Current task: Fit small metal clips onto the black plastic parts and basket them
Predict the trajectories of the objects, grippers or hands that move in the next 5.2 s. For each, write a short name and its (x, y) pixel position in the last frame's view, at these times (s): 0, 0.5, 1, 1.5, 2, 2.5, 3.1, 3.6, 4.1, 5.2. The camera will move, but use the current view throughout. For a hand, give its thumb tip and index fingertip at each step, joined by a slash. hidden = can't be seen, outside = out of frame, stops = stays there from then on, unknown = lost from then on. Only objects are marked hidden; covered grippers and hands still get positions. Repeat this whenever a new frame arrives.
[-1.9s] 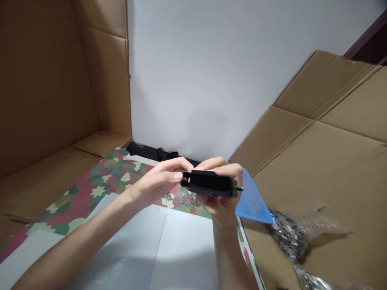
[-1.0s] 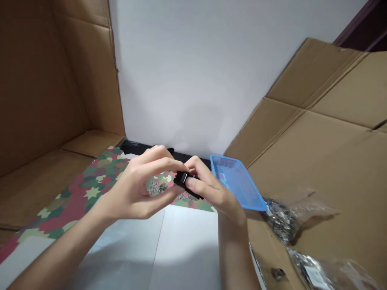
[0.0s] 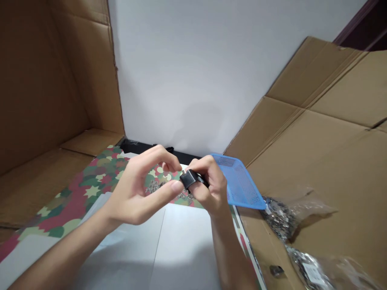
black plastic housing: (193, 179) (189, 176) (195, 208) (192, 278) (193, 276) (185, 221) (183, 223) (185, 233) (182, 245) (195, 242)
small white sticker: hidden hidden hidden hidden hidden hidden (164, 206) (170, 233) (176, 246) (193, 240)
left hand: (181, 178)/(180, 175) (180, 182)/(182, 188) (143, 216)/(152, 198) unknown
right hand: (187, 179)/(189, 176) (178, 178)/(181, 177) (181, 194)/(170, 208) (169, 274)/(160, 285) (184, 286)/(173, 282) (182, 211)/(181, 216) (179, 215)/(179, 220) (194, 218)/(175, 221) (192, 235)/(170, 233) (206, 223)/(186, 230)

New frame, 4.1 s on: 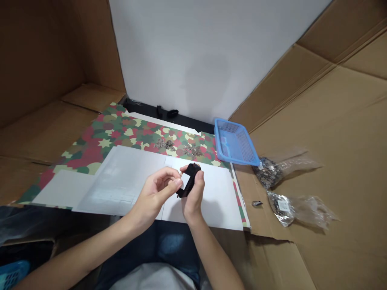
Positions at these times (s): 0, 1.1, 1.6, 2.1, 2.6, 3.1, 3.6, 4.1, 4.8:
black plastic housing: (189, 180) (199, 181) (226, 134) stops
black plastic housing: (160, 111) (160, 111) (160, 111) (160, 111) (159, 109) (157, 121) (154, 151) (167, 160) (159, 187)
small metal clip: hidden hidden hidden hidden hidden (195, 142) (195, 168) (206, 166) (214, 166)
small white sticker: (184, 180) (196, 181) (213, 154) (227, 133) stops
left hand: (182, 179)/(178, 185) (193, 206)/(191, 178) (161, 174)/(161, 166) (150, 141)/(149, 141) (166, 111)/(165, 109) (147, 105)/(152, 116) (135, 128)/(151, 135) (147, 152)/(148, 168) (150, 156)/(162, 168)
right hand: (199, 171)/(180, 171) (210, 166)/(192, 172) (217, 141)/(215, 144) (194, 153)/(196, 150) (197, 145)/(197, 148) (197, 142)/(196, 141) (201, 165)/(194, 170) (213, 167)/(211, 167) (225, 169)/(221, 171)

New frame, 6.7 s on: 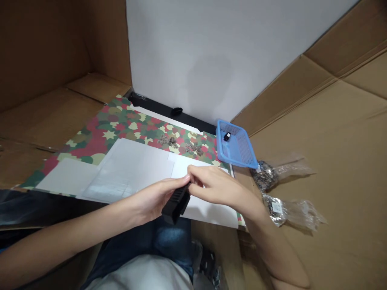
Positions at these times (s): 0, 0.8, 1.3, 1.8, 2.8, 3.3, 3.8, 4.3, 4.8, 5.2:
black plastic housing: (177, 203) (177, 200) (172, 215) (175, 204) (180, 206) (175, 202) (173, 206) (174, 207) (182, 203) (214, 197)
left hand: (194, 175)/(195, 188) (188, 177)/(187, 190) (185, 183)/(190, 211) (194, 210)/(186, 215) (195, 203)/(188, 212) (189, 201)/(183, 207) (180, 205)/(180, 208) (181, 208)/(180, 210) (186, 196)/(195, 203) (183, 157)/(182, 158)
right hand: (193, 184)/(199, 185) (190, 189)/(197, 187) (188, 214)/(191, 204) (184, 213)/(189, 207) (187, 213)/(188, 204) (192, 208)/(188, 202) (186, 216)/(191, 208) (188, 214)/(191, 214) (173, 224)/(177, 199) (213, 204)/(214, 196)

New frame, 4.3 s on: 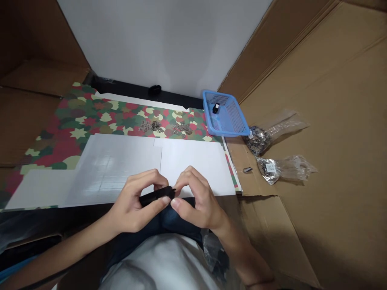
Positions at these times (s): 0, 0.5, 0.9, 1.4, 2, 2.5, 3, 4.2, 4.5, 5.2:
black plastic housing: (157, 196) (164, 190) (203, 174) (210, 181) (203, 180) (203, 181) (203, 179) (205, 181) (211, 178) (207, 201)
small metal clip: hidden hidden hidden hidden hidden hidden hidden hidden (231, 180) (234, 217)
small metal clip: hidden hidden hidden hidden hidden hidden hidden (155, 118) (169, 141) (177, 182)
left hand: (166, 194)/(165, 197) (166, 183)/(178, 187) (167, 140)/(167, 142) (176, 132)/(173, 130) (155, 129)/(155, 128) (153, 120)/(147, 122) (153, 119)/(146, 123) (159, 117)/(153, 119) (165, 138)/(161, 142) (174, 182)/(185, 180)
right hand: (173, 199)/(176, 199) (159, 213)/(162, 186) (201, 182)/(204, 173) (209, 189)/(213, 179) (202, 188)/(206, 179) (201, 188)/(205, 179) (201, 186)/(205, 177) (204, 186)/(207, 178) (206, 189)/(213, 175) (189, 201)/(212, 190)

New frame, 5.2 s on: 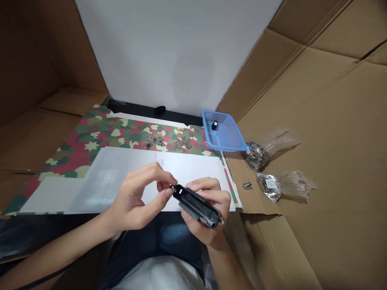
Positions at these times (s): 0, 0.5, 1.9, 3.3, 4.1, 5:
black plastic housing: (197, 206) (199, 209) (199, 202) (187, 204) (191, 215) (186, 195)
small metal clip: (220, 221) (223, 225) (220, 210) hidden hidden hidden
small metal clip: (172, 188) (173, 193) (179, 193) (178, 200) hidden hidden
left hand: (170, 188)/(178, 185) (170, 193)/(177, 195) (180, 201)/(182, 189) (177, 208)/(176, 204) (172, 216)/(189, 200) (170, 193)/(174, 175)
right hand: (183, 207)/(200, 194) (183, 213)/(201, 198) (193, 212)/(201, 194) (183, 210)/(183, 201) (185, 198)/(177, 212) (180, 199)/(179, 192)

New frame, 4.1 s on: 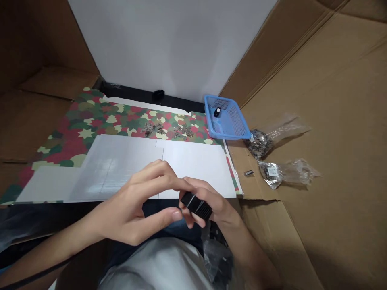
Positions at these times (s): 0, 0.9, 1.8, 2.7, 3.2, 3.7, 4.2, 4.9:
black plastic housing: (197, 205) (189, 184) (187, 153) (176, 159) (180, 160) (180, 164) (180, 168) (228, 115)
small white sticker: hidden hidden (161, 146) (172, 159) (176, 160) (177, 164) (178, 169) (228, 112)
left hand: (175, 206)/(194, 190) (172, 182)/(176, 164) (160, 148)/(158, 149) (168, 159)/(167, 162) (174, 161)/(171, 163) (173, 162)/(171, 162) (174, 166)/(177, 160) (154, 166)/(156, 161)
right hand: (189, 188)/(181, 202) (184, 189)/(182, 181) (182, 152)/(185, 153) (188, 148)/(168, 151) (192, 150)/(173, 152) (192, 152)/(173, 157) (192, 152)/(176, 161) (239, 106)/(239, 108)

